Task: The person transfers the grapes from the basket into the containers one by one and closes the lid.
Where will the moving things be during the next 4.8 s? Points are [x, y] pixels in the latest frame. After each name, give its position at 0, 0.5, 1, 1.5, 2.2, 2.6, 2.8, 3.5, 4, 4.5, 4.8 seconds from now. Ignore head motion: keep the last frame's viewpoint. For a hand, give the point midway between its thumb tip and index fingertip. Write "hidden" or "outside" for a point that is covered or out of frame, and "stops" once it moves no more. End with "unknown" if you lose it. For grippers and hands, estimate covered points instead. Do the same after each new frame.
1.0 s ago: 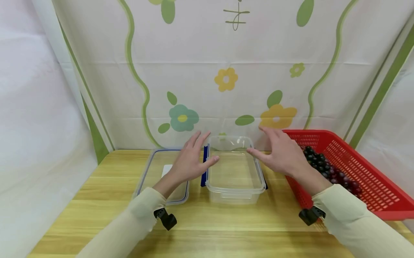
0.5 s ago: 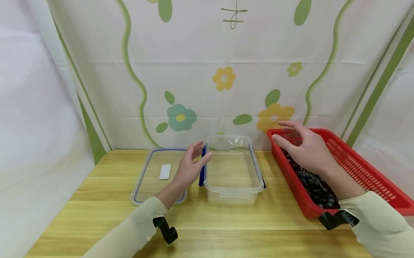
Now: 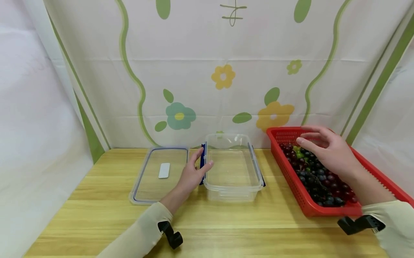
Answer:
black grape bunch: [320, 186] [320, 186] [320, 186] [316, 185] [315, 185] [318, 185] [319, 183] [318, 180] [321, 170] [293, 156] [275, 151]
right hand: [302, 135] [311, 162] [302, 179] [302, 180] [300, 180] [304, 173] [307, 169] [309, 165] [310, 151] [282, 140] [261, 138]

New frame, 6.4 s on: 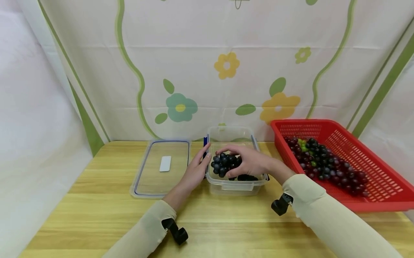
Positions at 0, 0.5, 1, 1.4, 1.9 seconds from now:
right hand: [219, 165] [217, 174] [221, 171] [228, 170] [230, 170]

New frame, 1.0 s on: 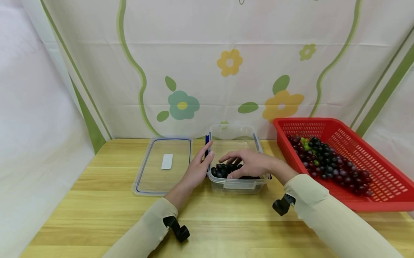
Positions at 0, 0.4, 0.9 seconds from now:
right hand: [223, 170] [230, 168] [232, 169]

